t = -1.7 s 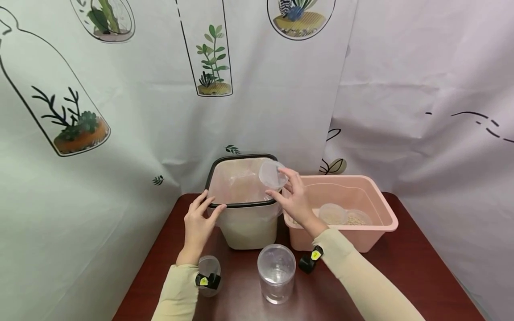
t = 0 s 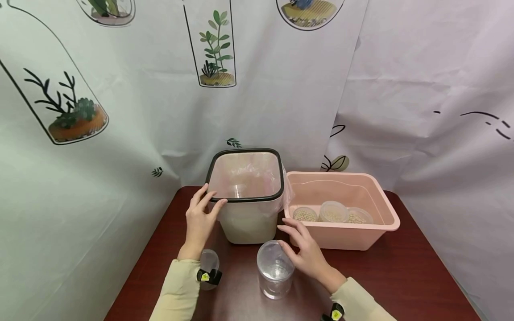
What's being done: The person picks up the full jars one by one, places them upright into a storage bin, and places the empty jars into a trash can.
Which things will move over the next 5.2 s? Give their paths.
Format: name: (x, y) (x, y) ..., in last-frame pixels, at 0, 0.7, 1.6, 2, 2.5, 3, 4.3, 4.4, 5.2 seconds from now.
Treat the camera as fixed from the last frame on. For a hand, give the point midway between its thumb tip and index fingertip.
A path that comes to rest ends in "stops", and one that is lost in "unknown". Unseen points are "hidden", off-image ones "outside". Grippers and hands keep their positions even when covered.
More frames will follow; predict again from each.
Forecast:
tall clear plastic jar: (275, 270) (275, 270) (276, 270) (274, 268) (279, 255) (288, 237) (291, 181) (291, 177) (273, 169)
right hand: (276, 238) (278, 269) (275, 276) (275, 273) (284, 261) (301, 238) (317, 183) (316, 178) (291, 168)

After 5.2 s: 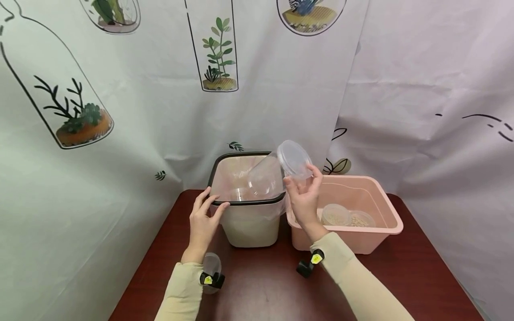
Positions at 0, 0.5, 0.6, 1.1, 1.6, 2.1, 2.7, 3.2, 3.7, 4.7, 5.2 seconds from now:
tall clear plastic jar: (275, 172) (261, 185) (264, 190) stops
small clear plastic jar: (210, 272) (210, 272) (210, 272) (210, 272) (210, 272) (210, 272) (210, 272) (207, 273) (206, 272) (209, 255) (220, 237)
left hand: (219, 203) (219, 203) (219, 203) (217, 202) (204, 202) (179, 210) (160, 220) (161, 222) (162, 223) (166, 221) (173, 217)
right hand: (293, 171) (266, 188) (267, 190) (268, 194) (247, 209) (218, 242) (196, 278) (194, 278) (194, 280) (199, 265) (211, 248)

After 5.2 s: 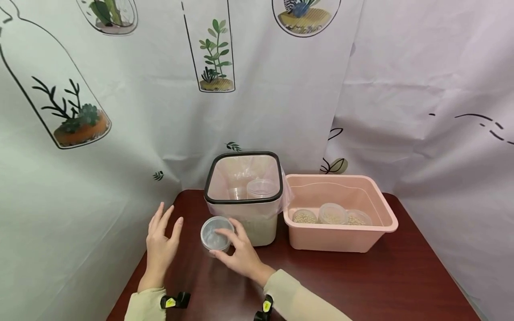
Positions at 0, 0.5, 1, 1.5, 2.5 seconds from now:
small clear plastic jar: (217, 235) (218, 227) (227, 206) (246, 183) (238, 185)
left hand: (170, 216) (176, 211) (185, 205) (198, 201) (210, 199)
right hand: (208, 246) (211, 238) (223, 216) (243, 193) (233, 195)

